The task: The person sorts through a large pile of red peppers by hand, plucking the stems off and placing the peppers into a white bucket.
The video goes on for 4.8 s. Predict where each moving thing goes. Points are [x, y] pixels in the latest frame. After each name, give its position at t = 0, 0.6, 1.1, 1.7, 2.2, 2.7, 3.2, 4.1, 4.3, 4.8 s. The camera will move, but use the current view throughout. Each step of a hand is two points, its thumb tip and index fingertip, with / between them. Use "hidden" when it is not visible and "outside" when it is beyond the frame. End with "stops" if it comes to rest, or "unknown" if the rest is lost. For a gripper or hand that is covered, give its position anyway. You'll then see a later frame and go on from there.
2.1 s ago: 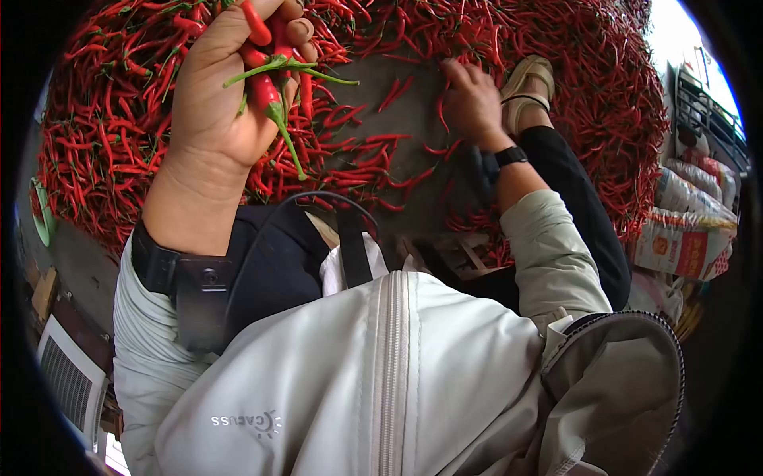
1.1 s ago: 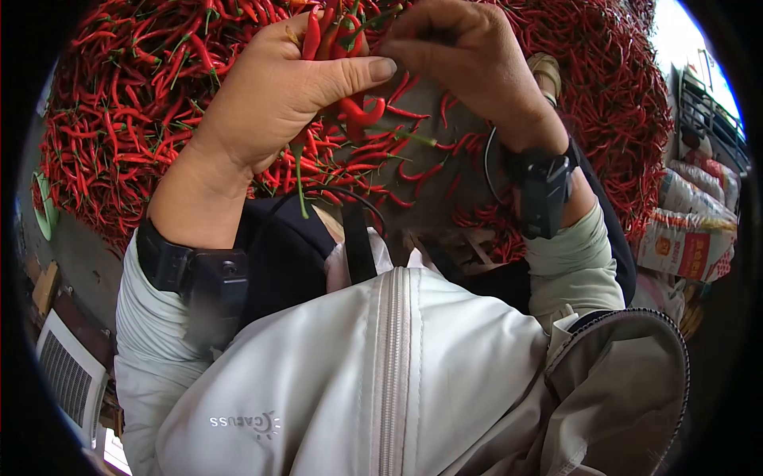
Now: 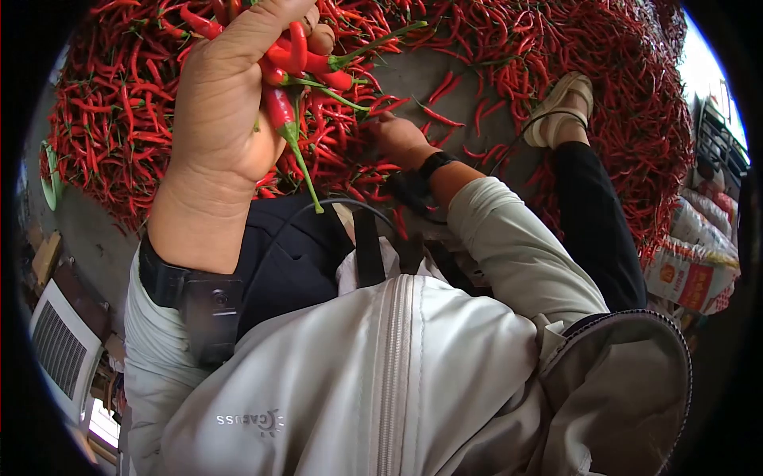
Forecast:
bunch of red peppers with green stems: [288, 69] [271, 69] [224, 84] [205, 84] [210, 78] [211, 76] [311, 55] [497, 13] [523, 12] [548, 39]
small handful of red peppers: hidden hidden hidden hidden [346, 60] [404, 97] [435, 8] [544, 39] [546, 57] [568, 56]
left hand: outside/[290, 16] outside/[264, 9] [212, 3]/[211, 26] [182, 17]/[182, 39] [187, 17]/[190, 31] [190, 12]/[195, 23] [334, 9]/[331, 1] outside [563, 14]/[549, 23] [569, 36]/[541, 29]
right hand: [380, 140]/[368, 131] [369, 89]/[374, 88] [349, 76]/[353, 77] [371, 81]/[371, 83] [324, 76]/[334, 68] [403, 105]/[392, 91] [382, 12]/[371, 3] [496, 22]/[491, 6] [497, 40]/[498, 21] [542, 43]/[533, 38]

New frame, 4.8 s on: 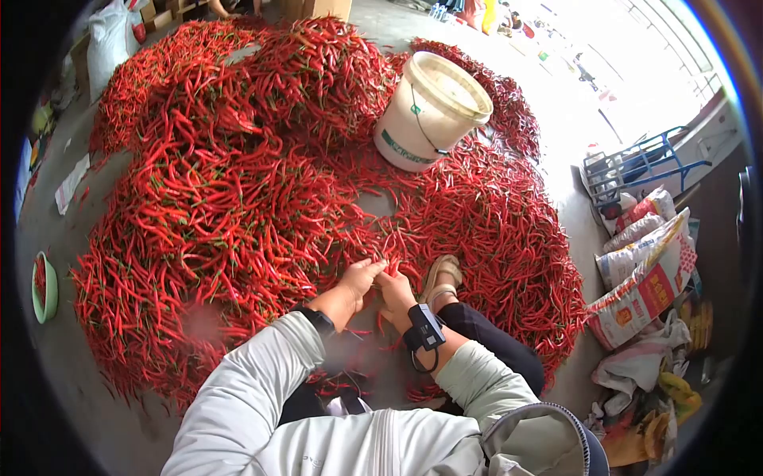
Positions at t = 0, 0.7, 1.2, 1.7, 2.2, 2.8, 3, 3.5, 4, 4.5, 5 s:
left hand: [384, 258]/[378, 257] [431, 79]/[433, 89] [291, 238]/[309, 231] [236, 254]/[248, 246] [220, 265]/[233, 255] [234, 263]/[246, 253] [243, 262]/[255, 252] [259, 256]/[272, 247] [269, 254]/[281, 245] [275, 255]/[290, 246] [272, 259]/[284, 250]
right hand: [375, 269]/[371, 269] [486, 120]/[475, 125] [358, 265]/[357, 253] [293, 317]/[279, 307] [329, 312]/[323, 303] [377, 314]/[372, 308] [376, 261]/[379, 242] [382, 328]/[370, 322] [375, 348]/[367, 329] [396, 378]/[393, 370] [404, 372]/[396, 362]

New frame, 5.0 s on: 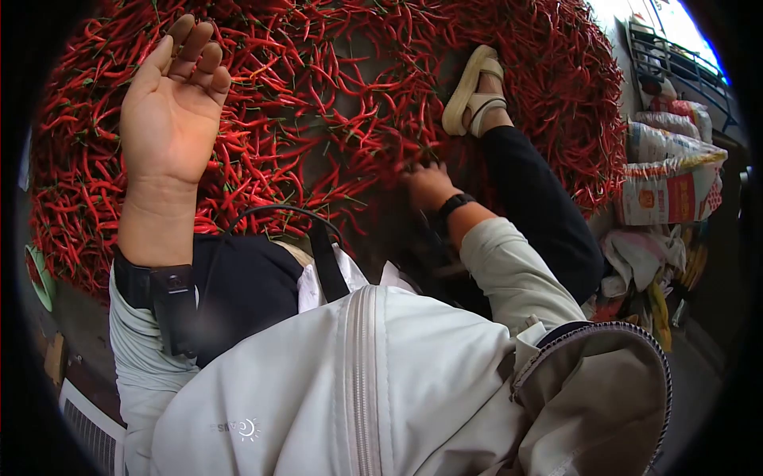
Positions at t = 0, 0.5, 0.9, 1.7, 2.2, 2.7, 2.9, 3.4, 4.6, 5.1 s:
left hand: [164, 45]/[190, 22] [173, 45]/[198, 22] [197, 37]/[216, 22] [199, 27]/[215, 16] [203, 32]/[219, 16] [245, 27]/[268, 15] [285, 35]/[306, 26] [257, 74]/[277, 65] [308, 30]/[317, 26] unknown
right hand: [416, 197]/[404, 181] [344, 200]/[335, 172] [331, 112]/[333, 87] [521, 17]/[520, 26] [618, 94]/[610, 85] [676, 93]/[669, 78] [613, 65]/[601, 43] [458, 147]/[449, 138] [409, 71]/[409, 45] [476, 1]/outside

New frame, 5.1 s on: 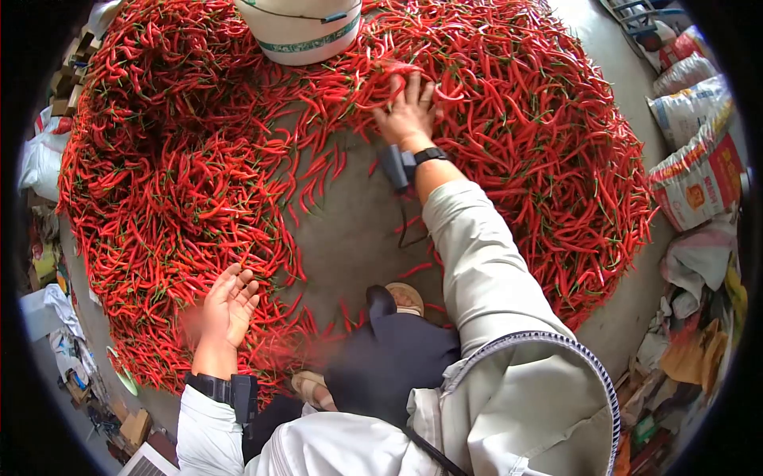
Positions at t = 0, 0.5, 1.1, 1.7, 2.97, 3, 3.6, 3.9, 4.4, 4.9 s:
right hand: [379, 112]/[400, 76] [329, 203]/[326, 171] [331, 128]/[342, 100] [430, 47]/[451, 29] [441, 244]/[436, 229] [443, 249]/[438, 233] [447, 254]/[443, 236] [443, 283]/[441, 276] [349, 264]/[346, 253] [298, 251]/[279, 252]

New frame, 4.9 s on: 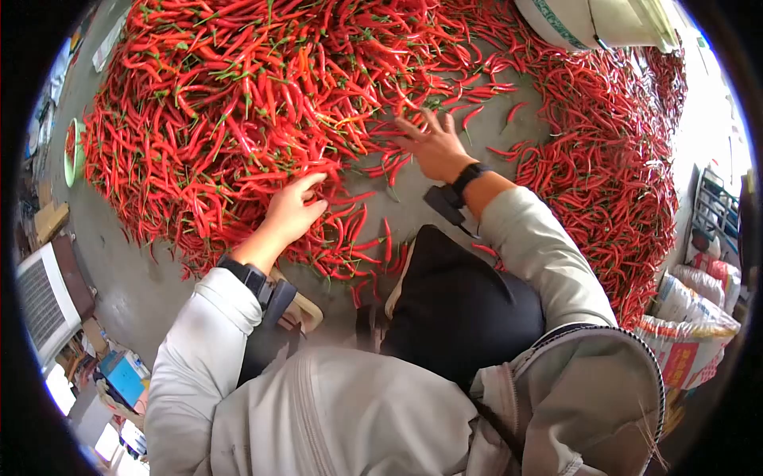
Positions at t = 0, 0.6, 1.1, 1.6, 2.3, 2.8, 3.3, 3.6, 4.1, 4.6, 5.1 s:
small orange pepper: hidden hidden hidden hidden hidden hidden hidden hidden hidden [371, 187] [329, 169]
left hand: [325, 204]/[324, 176] [332, 158]/[346, 123] [384, 226]/[395, 198] [334, 183]/[344, 149] [329, 148]/[345, 120] [366, 176]/[369, 163] [293, 117]/[306, 89] [294, 122]/[306, 87] [319, 181]/[327, 160] [370, 192]/[374, 186] [317, 180]/[324, 184]
right hand: [422, 157]/[399, 142] [425, 113]/[410, 91] [496, 185]/[494, 165] [404, 196]/[387, 180] [392, 174]/[369, 160] [454, 148]/[448, 128] [405, 32]/[379, 2] [426, 66]/[404, 42] [400, 145]/[393, 135] [387, 196]/[382, 182] [421, 171]/[414, 162]

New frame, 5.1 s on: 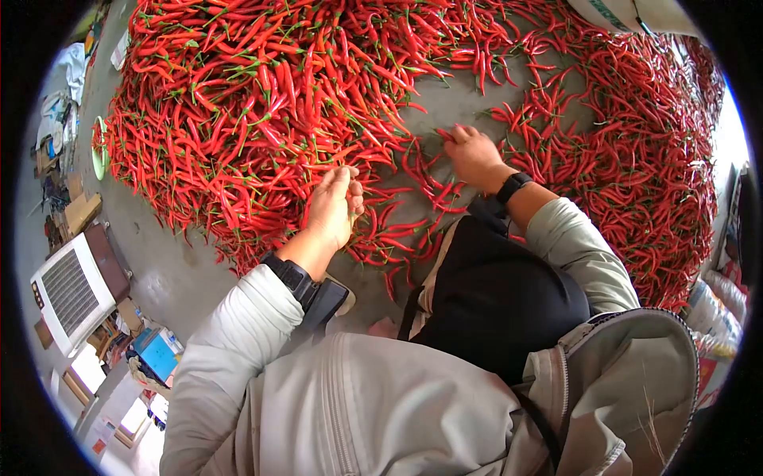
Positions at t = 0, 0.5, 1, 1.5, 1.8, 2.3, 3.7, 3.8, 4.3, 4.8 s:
small orange pepper: [357, 160] [308, 144] [250, 65] stops
left hand: [346, 171]/[353, 174] [322, 128]/[337, 129] [265, 55]/[270, 71] stops
right hand: [458, 158]/[450, 147] [441, 50]/[424, 26] [459, 96]/[435, 75] [443, 8]/outside [464, 71]/[455, 31] [517, 118]/[519, 115] [521, 209]/[519, 180] [521, 222]/[517, 200] [446, 214]/[428, 204] [460, 217]/[449, 206]

